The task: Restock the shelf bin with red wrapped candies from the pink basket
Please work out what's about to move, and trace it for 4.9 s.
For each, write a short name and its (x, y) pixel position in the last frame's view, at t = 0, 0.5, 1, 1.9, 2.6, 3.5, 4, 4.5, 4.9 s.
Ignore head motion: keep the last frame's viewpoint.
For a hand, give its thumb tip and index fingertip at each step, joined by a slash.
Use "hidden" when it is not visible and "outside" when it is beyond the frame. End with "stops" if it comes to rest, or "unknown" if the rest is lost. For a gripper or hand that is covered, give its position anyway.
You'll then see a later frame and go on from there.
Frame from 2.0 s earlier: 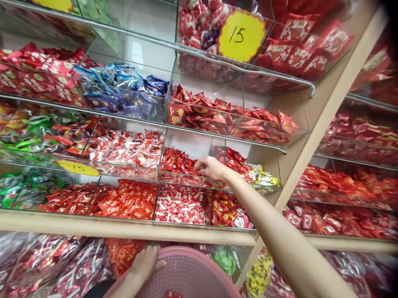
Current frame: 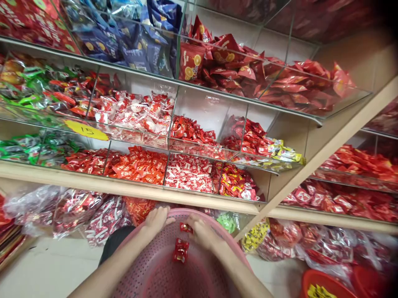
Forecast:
pink plastic basket: (180, 258) (182, 258) (179, 250) (186, 236) (185, 234) (178, 247) (178, 249) (178, 254) (177, 257)
red wrapped candy: (185, 227) (181, 239) stops
red wrapped candy: hidden hidden hidden (195, 137) (221, 139) (191, 195) (187, 202) (184, 207) (183, 211)
right hand: (188, 234)/(183, 229) (187, 241)/(180, 241) (182, 218)/(176, 210) (192, 136)/(201, 139) (224, 135)/(219, 129) (192, 201)/(191, 196) (183, 211)/(185, 197) (183, 215)/(184, 204) (184, 219)/(182, 207)

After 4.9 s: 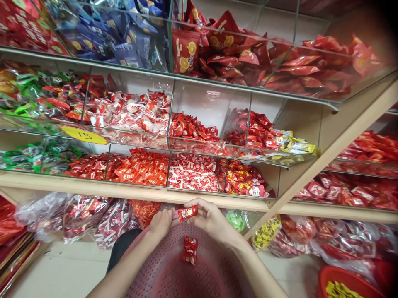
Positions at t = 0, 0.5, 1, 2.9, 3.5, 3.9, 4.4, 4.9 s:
pink plastic basket: (185, 260) (185, 264) (188, 267) (187, 225) (189, 225) (187, 227) (187, 226) (177, 259)
red wrapped candy: (188, 213) (188, 216) (191, 240) hidden hidden hidden hidden hidden
red wrapped candy: hidden hidden hidden hidden hidden (211, 133) (210, 119) (180, 200)
left hand: (179, 220)/(173, 215) (177, 219)/(174, 214) (180, 220)/(173, 215) (169, 223)/(167, 217) (165, 223)/(162, 220) (162, 217)/(159, 213) (163, 218)/(159, 215) (164, 220)/(157, 217)
right hand: (189, 222)/(187, 209) (191, 225)/(187, 216) (193, 247)/(192, 243) (211, 134)/(215, 136) (207, 139)/(213, 138) (211, 133)/(214, 136) (215, 116)/(214, 122) (184, 201)/(184, 200)

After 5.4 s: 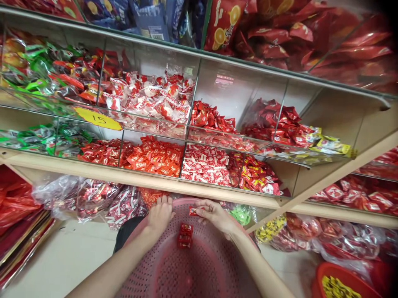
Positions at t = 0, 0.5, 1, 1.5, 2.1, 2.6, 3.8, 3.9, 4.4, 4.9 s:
pink plastic basket: (187, 253) (187, 254) (189, 253) (187, 246) (187, 231) (190, 224) (191, 222) (190, 223) (189, 235) (190, 251)
red wrapped candy: (194, 212) (192, 216) (187, 229) (189, 228) (186, 227) stops
red wrapped candy: hidden hidden hidden hidden hidden (231, 119) (220, 144) (218, 147) (208, 182) (195, 222)
left hand: (174, 210)/(171, 200) (193, 219)/(195, 217) (187, 238)/(188, 231) (185, 238)/(188, 231) (175, 207)/(175, 196) (172, 207)/(174, 197) (170, 208)/(173, 198) (170, 208)/(173, 198) (171, 208)/(174, 197) (173, 209)/(176, 198)
right hand: (196, 210)/(196, 205) (195, 213)/(193, 210) (201, 204)/(205, 213) (202, 203)/(204, 213) (196, 206)/(193, 206) (230, 123)/(227, 121) (227, 143)/(222, 137) (224, 148)/(220, 143) (213, 170)/(212, 177) (187, 215)/(194, 213)

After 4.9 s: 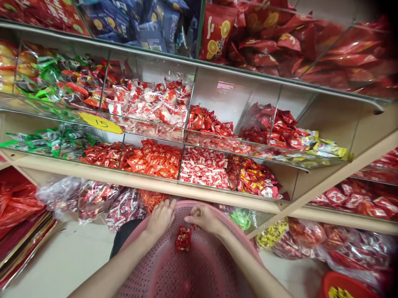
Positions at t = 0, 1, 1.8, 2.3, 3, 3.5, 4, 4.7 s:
pink plastic basket: (188, 254) (188, 255) (188, 248) (191, 236) (191, 231) (192, 233) (189, 257) (188, 253)
red wrapped candy: (193, 225) (193, 236) (193, 237) (196, 239) stops
red wrapped candy: hidden hidden hidden hidden (217, 128) (236, 127) (208, 194) (192, 232)
right hand: (185, 218)/(192, 215) (197, 236)/(192, 224) (197, 237)/(194, 230) (214, 140)/(215, 145) (218, 134)/(217, 130) (240, 136)/(230, 126) unknown

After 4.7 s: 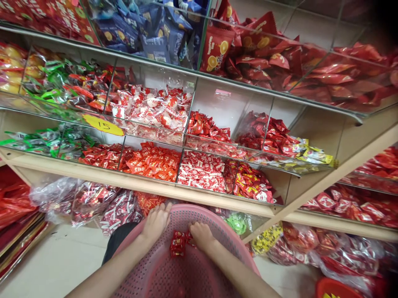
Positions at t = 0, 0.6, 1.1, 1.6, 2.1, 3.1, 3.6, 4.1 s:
pink plastic basket: (183, 257) (184, 244) (187, 237) (187, 235) (187, 234) (183, 258) (184, 259) (184, 262)
red wrapped candy: hidden hidden hidden (225, 140) (230, 133) (192, 230) (189, 238) (190, 237)
right hand: (192, 239)/(190, 230) (193, 232)/(192, 222) (232, 138)/(232, 137) (217, 145)/(229, 143) (225, 132)/(230, 131) (191, 223)/(192, 226) (196, 250)/(190, 246) (193, 274)/(195, 246)

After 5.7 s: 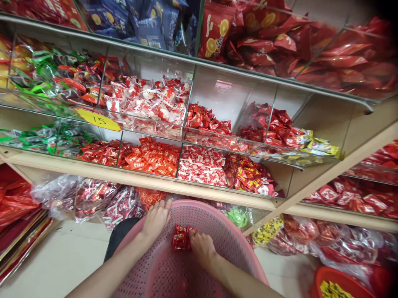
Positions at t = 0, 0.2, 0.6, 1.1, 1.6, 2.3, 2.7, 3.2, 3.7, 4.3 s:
pink plastic basket: (187, 254) (186, 251) (187, 239) (187, 232) (187, 231) (185, 230) (186, 235) (186, 240) (186, 253) (186, 255)
red wrapped candy: hidden hidden hidden (196, 118) (203, 122) (213, 167) (211, 179) (206, 186) (197, 194) (195, 234)
right hand: (196, 244)/(190, 239) (196, 242)/(190, 240) (194, 194)/(198, 196) (191, 124)/(196, 117) (205, 127)/(204, 121) (217, 168)/(212, 165) (216, 182)/(214, 175) (208, 190)/(210, 183) (195, 200)/(193, 196) (198, 234)/(195, 233)

